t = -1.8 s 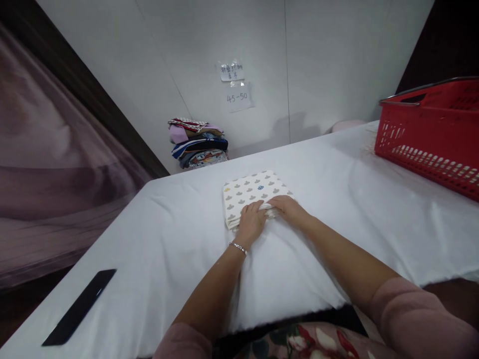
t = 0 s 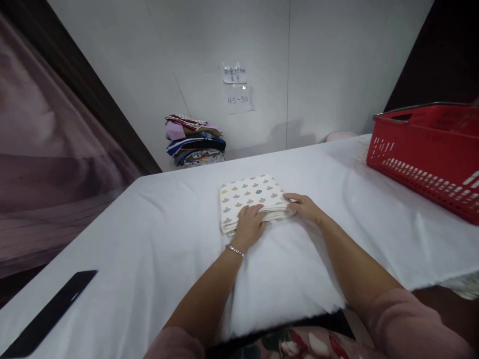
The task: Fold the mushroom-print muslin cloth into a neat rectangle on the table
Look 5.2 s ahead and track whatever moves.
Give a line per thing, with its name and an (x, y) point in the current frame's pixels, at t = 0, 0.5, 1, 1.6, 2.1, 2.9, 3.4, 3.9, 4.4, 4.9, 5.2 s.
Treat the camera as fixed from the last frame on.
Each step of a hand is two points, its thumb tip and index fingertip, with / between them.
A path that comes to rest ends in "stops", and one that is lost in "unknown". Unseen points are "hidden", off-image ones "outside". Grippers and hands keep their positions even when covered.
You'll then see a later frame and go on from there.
left hand: (261, 221)/(266, 217) (262, 222)/(267, 219) (262, 222)/(267, 220) (262, 221)/(266, 218) (261, 221)/(267, 216) (260, 213)/(260, 207) (256, 213)/(264, 211) (271, 226)/(268, 217) (272, 223)/(273, 216) (273, 220)/(279, 214) (285, 214)/(287, 210)
right hand: (289, 205)/(283, 197) (287, 203)/(285, 198) (283, 216)/(278, 211) (274, 221)/(269, 212) (273, 217)/(268, 211) (275, 219)/(270, 218) (277, 220)/(269, 217) (279, 220)/(273, 220) (279, 222)/(268, 217) (290, 200)/(288, 198) (289, 199)/(287, 196)

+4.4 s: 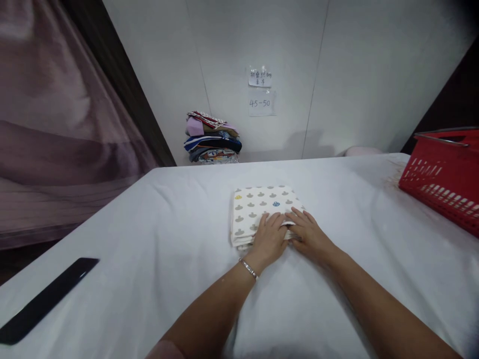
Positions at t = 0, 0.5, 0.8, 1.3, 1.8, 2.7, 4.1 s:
left hand: (287, 239)/(290, 231) (289, 236)/(296, 229) (303, 231)/(306, 226) (306, 238)/(308, 234) (306, 240)/(309, 236) (307, 238)/(309, 237) (254, 241)/(256, 234)
right hand: (295, 239)/(283, 231) (311, 216)/(307, 212) (309, 214)/(306, 210) (300, 204)/(302, 197) (287, 191)/(289, 189) (283, 187)/(285, 185) (296, 226)/(290, 220)

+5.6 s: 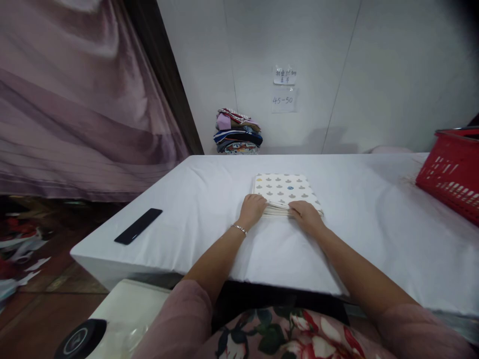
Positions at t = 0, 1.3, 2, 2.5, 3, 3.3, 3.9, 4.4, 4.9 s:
left hand: (267, 203)/(268, 205) (267, 212)/(272, 210) (266, 214)/(271, 213) (267, 214)/(273, 209) (254, 196)/(257, 196) (261, 192)/(262, 188) (265, 185)/(266, 180) (267, 184)/(266, 179) (268, 193)/(271, 198)
right hand: (291, 210)/(286, 208) (283, 207)/(277, 204) (283, 211)/(276, 203) (275, 214)/(272, 207) (273, 215)/(273, 214) (272, 213)/(270, 210) (267, 211)/(266, 215) stops

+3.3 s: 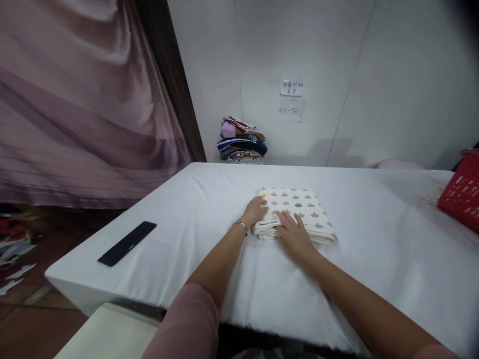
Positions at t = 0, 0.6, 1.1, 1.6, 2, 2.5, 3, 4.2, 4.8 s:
left hand: (267, 207)/(268, 203) (271, 199)/(272, 194) (274, 198)/(272, 193) (276, 210)/(279, 215) (277, 218)/(278, 214) (289, 237)/(292, 234) (289, 238)/(294, 230) (285, 236)/(289, 233) (282, 233)/(282, 232)
right hand: (280, 234)/(277, 230) (275, 232)/(273, 236) (275, 234)/(273, 235) (276, 235)/(274, 235) (286, 238)/(289, 234) (300, 238)/(298, 234) (299, 236)/(298, 235) (313, 232)/(305, 223) (313, 223)/(306, 222)

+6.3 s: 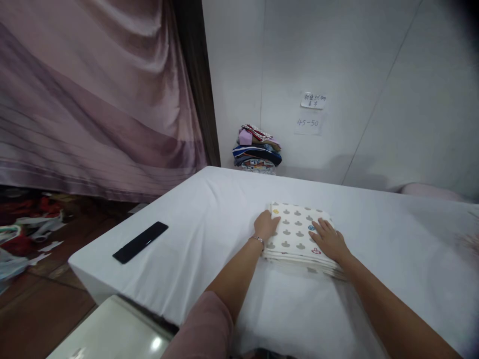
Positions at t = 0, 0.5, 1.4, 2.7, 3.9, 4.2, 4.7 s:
left hand: (278, 218)/(272, 219) (272, 219)/(270, 224) (274, 207)/(270, 211) (274, 240)/(265, 241) (273, 231)/(269, 228) (271, 239)/(266, 236) (274, 236)/(268, 234)
right hand: (313, 233)/(311, 224) (313, 233)/(312, 225) (308, 220)/(310, 212) (310, 239)/(306, 231) (319, 265)/(312, 247) (335, 270)/(331, 253) (345, 270)/(336, 253)

